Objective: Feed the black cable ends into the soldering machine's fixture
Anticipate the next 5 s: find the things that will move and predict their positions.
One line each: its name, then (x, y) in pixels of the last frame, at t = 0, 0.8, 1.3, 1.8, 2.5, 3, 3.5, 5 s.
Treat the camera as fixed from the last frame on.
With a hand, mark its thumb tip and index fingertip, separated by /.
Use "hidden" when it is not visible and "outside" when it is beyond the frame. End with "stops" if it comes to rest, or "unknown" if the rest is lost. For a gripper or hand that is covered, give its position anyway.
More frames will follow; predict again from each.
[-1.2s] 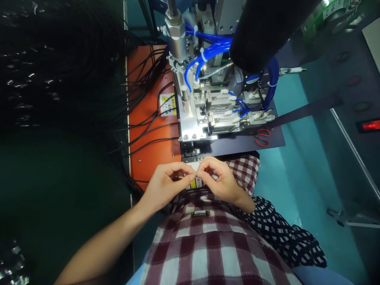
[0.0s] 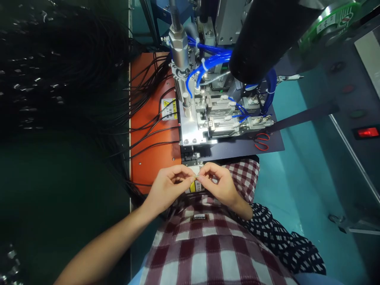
right hand: (198, 176)/(200, 178) (200, 175)/(202, 179) (202, 178)/(205, 181) (202, 176)/(205, 180) (202, 174)/(206, 178) (202, 177)/(204, 181) (202, 174)/(204, 178) (203, 178)/(206, 183)

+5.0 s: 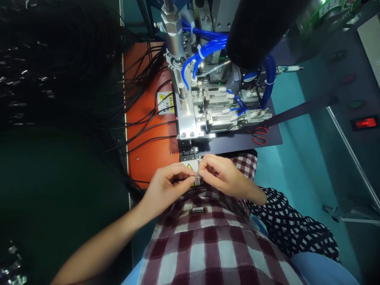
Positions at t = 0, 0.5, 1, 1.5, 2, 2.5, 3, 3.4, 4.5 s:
black cable: (180, 178) (177, 170) (177, 169) (177, 167) (177, 167) (178, 167) (180, 168) (185, 158) (184, 154)
left hand: (195, 179)/(197, 178) (192, 167)/(191, 169) (190, 165)/(189, 168) (188, 164)/(188, 167) (189, 164)/(189, 166) (192, 165)/(191, 168) (193, 166)/(193, 165) (180, 159)/(188, 156) (174, 155)/(186, 150)
right hand: (201, 171)/(205, 176) (193, 173)/(195, 174) (194, 166)/(195, 168) (192, 165)/(193, 168) (191, 169)/(191, 171) (192, 164)/(192, 165) (198, 160)/(199, 165) (204, 150)/(205, 155) (199, 146)/(200, 151)

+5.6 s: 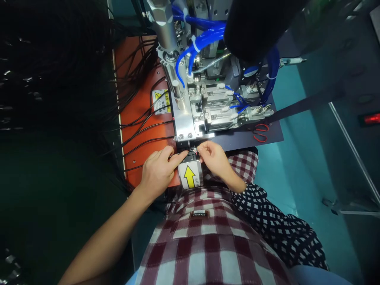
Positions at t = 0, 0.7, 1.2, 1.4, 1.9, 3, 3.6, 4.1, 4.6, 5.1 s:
black cable: (184, 155) (184, 155) (185, 155) (185, 154) (185, 154) (188, 153) (190, 151) (174, 156) (149, 141) (149, 141)
left hand: (176, 156)/(185, 151) (175, 157)/(186, 152) (174, 158)/(186, 152) (173, 158)/(186, 152) (173, 158)/(186, 152) (183, 161)/(191, 152) (187, 159)/(194, 151) (165, 170)/(171, 154) (165, 173)/(166, 156) (139, 159)/(153, 154)
right hand: (199, 147)/(200, 152) (199, 147)/(199, 151) (200, 147)/(201, 152) (197, 154)/(198, 157) (199, 151)/(200, 154) (201, 143)/(199, 150) (198, 147)/(200, 151) (198, 146)/(200, 151) (210, 143)/(206, 149) (222, 147)/(219, 152)

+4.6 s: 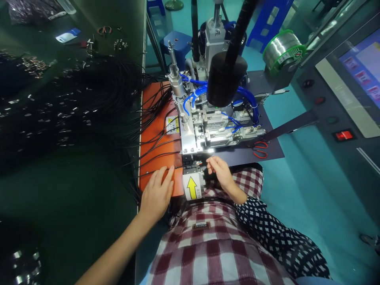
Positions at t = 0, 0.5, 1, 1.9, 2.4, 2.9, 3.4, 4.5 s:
black cable: hidden hidden (129, 177) (176, 189) (186, 188) (189, 187) (189, 182) (185, 183)
left hand: (171, 183)/(172, 168) (151, 170)/(162, 166) (122, 174)/(130, 170) (166, 189)/(168, 185) (198, 191)/(199, 197) (202, 186)/(201, 189) (201, 181)/(201, 178) (198, 181)/(196, 181)
right hand: (209, 157)/(206, 163) (219, 161)/(218, 166) (211, 170)/(210, 175) (195, 182)/(196, 181) (198, 184)/(197, 180) (204, 180)/(206, 183) (200, 182)/(202, 185) (200, 182)/(200, 186)

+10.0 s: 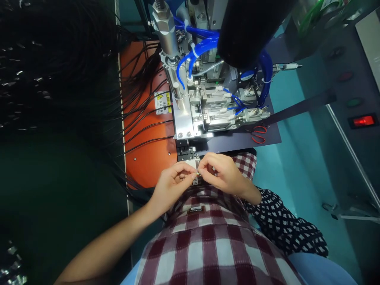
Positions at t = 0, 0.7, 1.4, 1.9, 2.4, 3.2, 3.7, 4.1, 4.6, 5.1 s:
black cable: (184, 174) (179, 171) (180, 171) (181, 171) (184, 167) (183, 154) stops
left hand: (198, 174)/(197, 175) (192, 170)/(189, 171) (193, 169)/(191, 172) (194, 170)/(191, 173) (193, 170)/(191, 167) (169, 159)/(184, 152) stops
right hand: (201, 169)/(202, 174) (191, 175)/(192, 177) (197, 167)/(198, 171) (194, 168)/(195, 171) (202, 161)/(203, 168) (196, 146)/(199, 151) stops

